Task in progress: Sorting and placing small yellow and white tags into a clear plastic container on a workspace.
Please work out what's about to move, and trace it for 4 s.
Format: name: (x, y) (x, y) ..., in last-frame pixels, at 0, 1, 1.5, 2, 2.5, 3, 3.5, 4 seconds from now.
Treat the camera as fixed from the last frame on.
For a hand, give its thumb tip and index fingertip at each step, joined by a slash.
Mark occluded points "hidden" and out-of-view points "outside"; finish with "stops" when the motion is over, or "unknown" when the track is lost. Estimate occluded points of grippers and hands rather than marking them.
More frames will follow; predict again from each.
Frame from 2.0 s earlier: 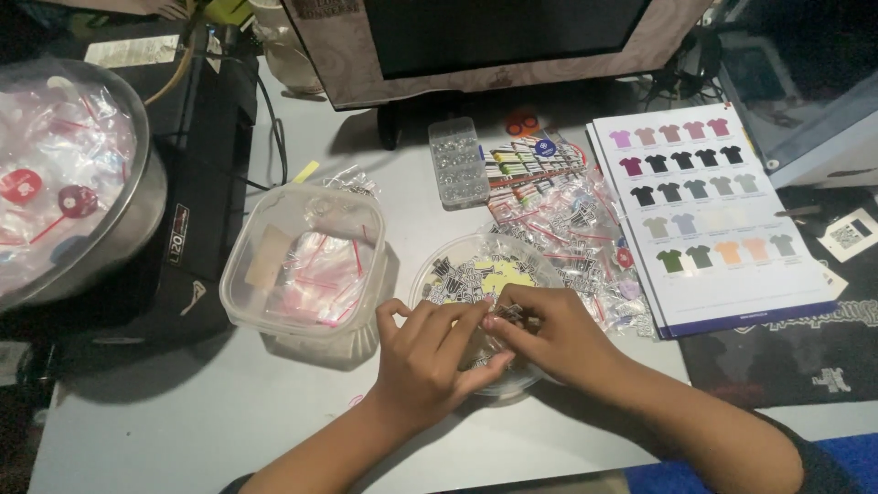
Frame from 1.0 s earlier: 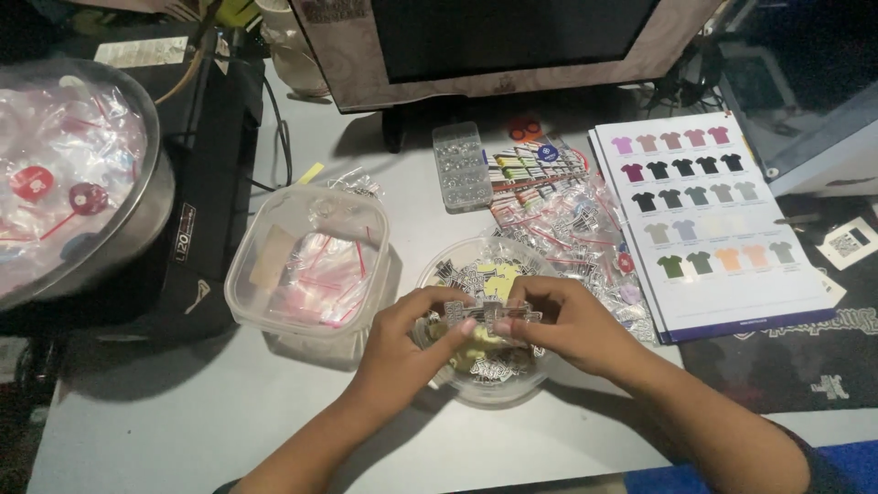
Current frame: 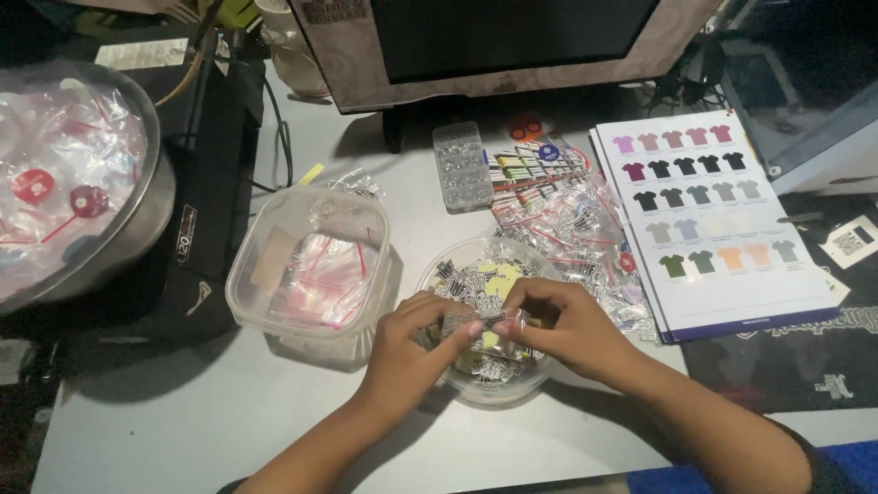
small clear zip bag: (483, 325) (490, 306) (484, 299) (491, 332) (478, 316) (468, 314) stops
black and white logo tag: (473, 324) (483, 302) (471, 295) hidden hidden hidden hidden hidden
black and white logo tag: hidden hidden hidden hidden hidden hidden (512, 279) (496, 301)
left hand: (477, 326)/(475, 318) (473, 322)/(475, 320) (462, 312)/(470, 333) (508, 342)/(499, 299) (496, 339)/(481, 292) (492, 338)/(474, 277) (492, 338)/(474, 278) (495, 333)/(474, 287)
right hand: (494, 329)/(507, 328) (502, 310)/(491, 307) (518, 304)/(512, 300) (496, 333)/(502, 296) (493, 317)/(496, 285) (518, 300)/(520, 301) (526, 293)/(517, 279) (509, 314)/(504, 302)

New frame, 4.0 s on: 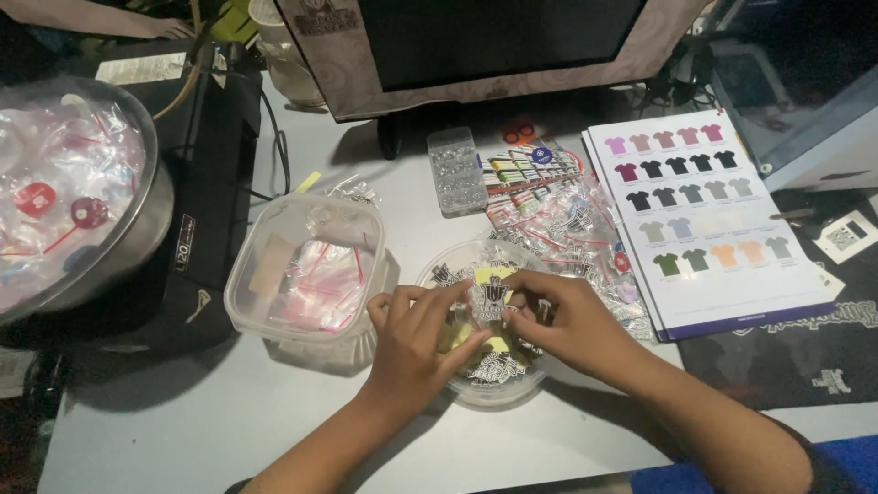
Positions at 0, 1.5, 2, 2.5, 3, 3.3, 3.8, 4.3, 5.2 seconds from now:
small clear zip bag: (466, 312) (482, 325) (483, 335) (482, 331) (484, 329) (482, 325) (484, 332) (486, 326) (491, 309)
black and white logo tag: (490, 302) (486, 329) (481, 338) hidden hidden hidden hidden hidden hidden
left hand: (489, 334)/(467, 288) (477, 334)/(463, 318) (473, 329)/(468, 328) (469, 326)/(464, 323) (474, 331)/(467, 320) (470, 324)/(464, 323) (471, 327)/(462, 316) (476, 331)/(472, 319) (463, 316)/(462, 314)
right hand: (503, 315)/(498, 303) (499, 324)/(531, 327) (492, 341)/(492, 329) (499, 329)/(488, 318) (499, 332)/(505, 334) (496, 331)/(496, 332) (496, 340)/(501, 338) (502, 318)/(502, 322) (516, 288)/(515, 285)

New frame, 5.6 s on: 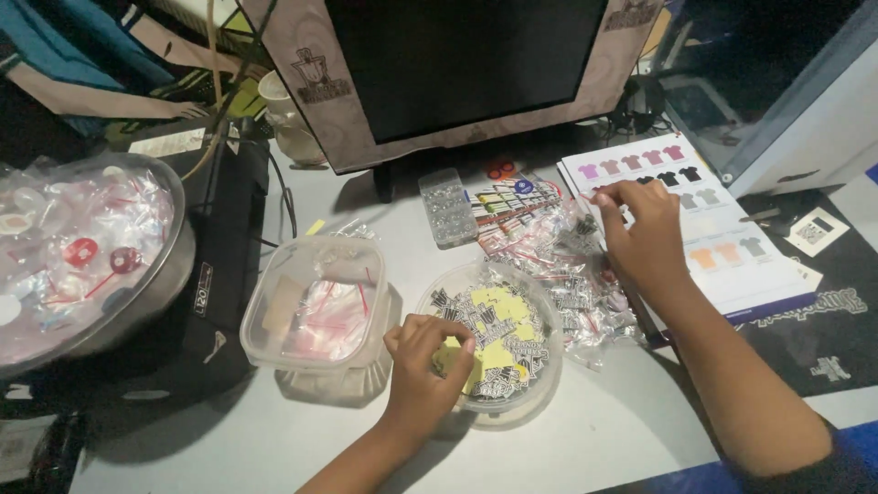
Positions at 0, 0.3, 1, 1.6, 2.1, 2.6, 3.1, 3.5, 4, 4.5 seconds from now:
small clear zip bag: hidden hidden hidden hidden (328, 301) (441, 315) (469, 330) (471, 332) (472, 337) (479, 354)
left hand: (473, 346)/(470, 346) (478, 366)/(479, 362) (335, 321)/(323, 302) (319, 314)/(318, 311) (340, 296)/(321, 291) (429, 320)/(439, 309) (459, 333)/(447, 338) (473, 346)/(456, 369) (466, 339)/(449, 342) (477, 356)/(472, 358)
right hand: (602, 198)/(598, 208) (593, 202)/(587, 179) (536, 294)/(558, 271) (532, 289)/(544, 274) (503, 304)/(508, 269) (491, 346)/(482, 324) (487, 330)/(493, 339) (491, 330)/(491, 333) (493, 340)/(492, 335) (486, 361)/(495, 355)

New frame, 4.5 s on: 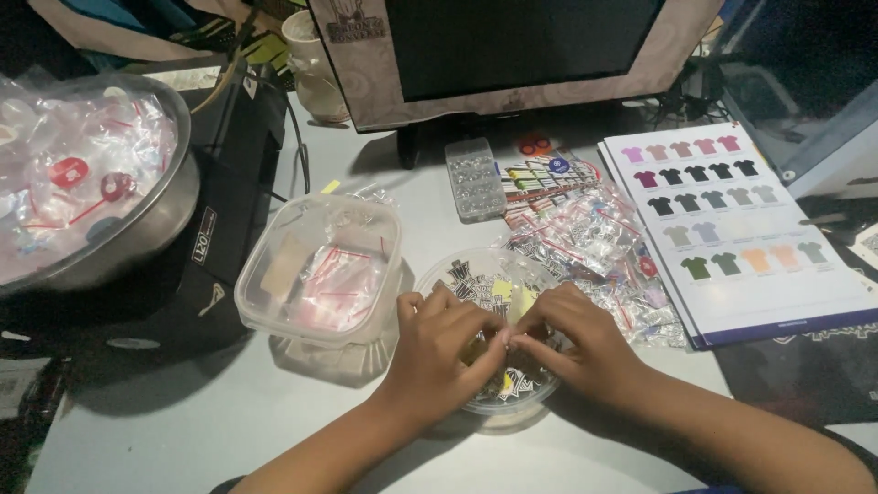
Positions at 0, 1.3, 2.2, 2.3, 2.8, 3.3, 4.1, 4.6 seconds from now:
small clear zip bag: (505, 336) (507, 343) (509, 344) (506, 334) (510, 320) (499, 326) (490, 352) (494, 333)
left hand: (505, 337)/(498, 339) (506, 348)/(488, 361) (526, 369)/(488, 360) (525, 368)/(508, 307) (495, 323)/(492, 324) (514, 344)/(494, 309) (524, 388)/(510, 336) (522, 365)/(516, 298)
right hand: (511, 345)/(521, 339) (514, 353)/(516, 361) (525, 336)/(525, 338) (527, 327)/(520, 321) (544, 323)/(539, 310) (531, 319)/(527, 302) (533, 351)/(524, 341) (515, 372)/(516, 332)

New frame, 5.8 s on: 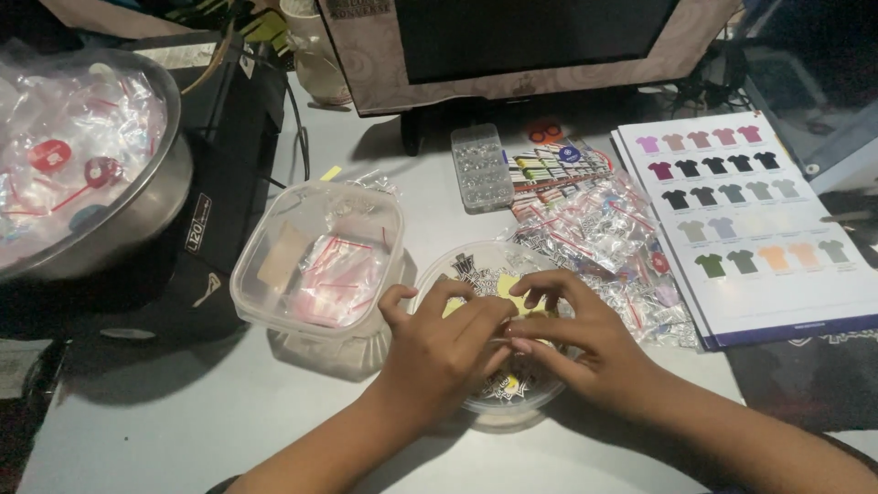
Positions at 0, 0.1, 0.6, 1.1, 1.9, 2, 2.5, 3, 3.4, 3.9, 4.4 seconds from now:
small clear zip bag: (499, 336) (496, 334) (486, 314) (479, 313) (496, 328) (496, 327) (521, 343) (519, 350) (517, 346) (511, 313) (507, 309)
black and white logo tag: hidden hidden hidden (521, 313) (520, 311) (517, 315) (533, 334) (528, 343) (521, 342) (513, 311) (505, 307)
left hand: (513, 331)/(506, 314) (514, 336)/(504, 307) (495, 332)/(489, 286) (491, 327)/(489, 279) (519, 347)/(506, 298) (519, 349)/(506, 298) (533, 342)/(527, 312) (539, 343)/(526, 311) (553, 368)/(524, 310) (502, 319)/(506, 315) (490, 306)/(495, 300)
right hand: (521, 344)/(504, 331) (524, 344)/(507, 330) (509, 338)/(519, 300) (522, 317)/(533, 307) (533, 302)/(534, 290) (524, 312)/(530, 293) (542, 332)/(516, 315) (521, 344)/(520, 329) (524, 336)/(528, 326) (520, 322)/(532, 306) (533, 312)/(527, 309)

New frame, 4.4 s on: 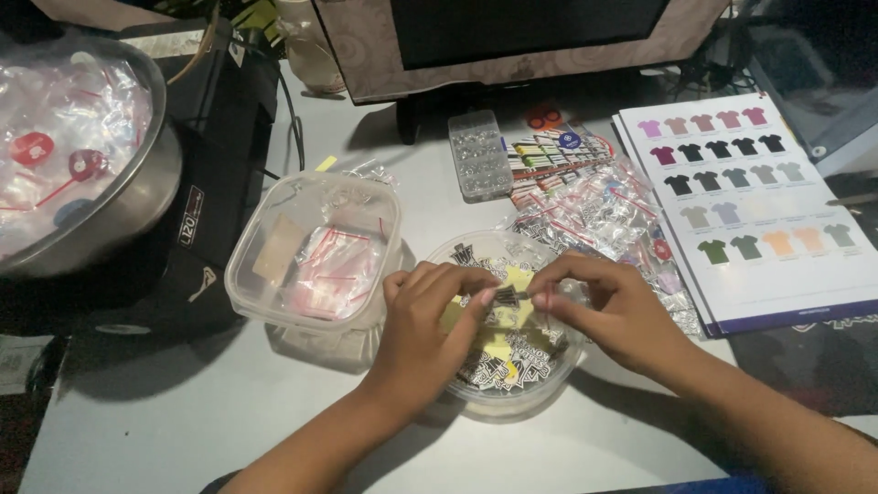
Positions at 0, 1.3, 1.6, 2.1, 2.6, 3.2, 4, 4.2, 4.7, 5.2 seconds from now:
small clear zip bag: (508, 299) (487, 302) (482, 303) (480, 303) (491, 307) (497, 311) (515, 332) (525, 336) (521, 328) (508, 310)
yellow-backed logo tag: hidden hidden (522, 288) (523, 285) (521, 286) (534, 299) (535, 310) (530, 327) hidden hidden
left hand: (490, 297)/(495, 290) (504, 321)/(493, 272) (497, 319)/(489, 270) (502, 317)/(488, 267) (510, 325)/(497, 272) (521, 316)/(506, 274) (540, 331)/(527, 289) (545, 331)/(536, 296) (546, 326)/(522, 290) (507, 319)/(508, 269)
right hand: (535, 301)/(528, 299) (518, 325)/(522, 312) (531, 289)/(538, 290) (547, 282)/(545, 243) (544, 299)/(540, 278) (547, 296)/(547, 283) (530, 321)/(519, 299) (535, 320)/(540, 324) (533, 312)/(524, 303) (530, 310)/(539, 314)

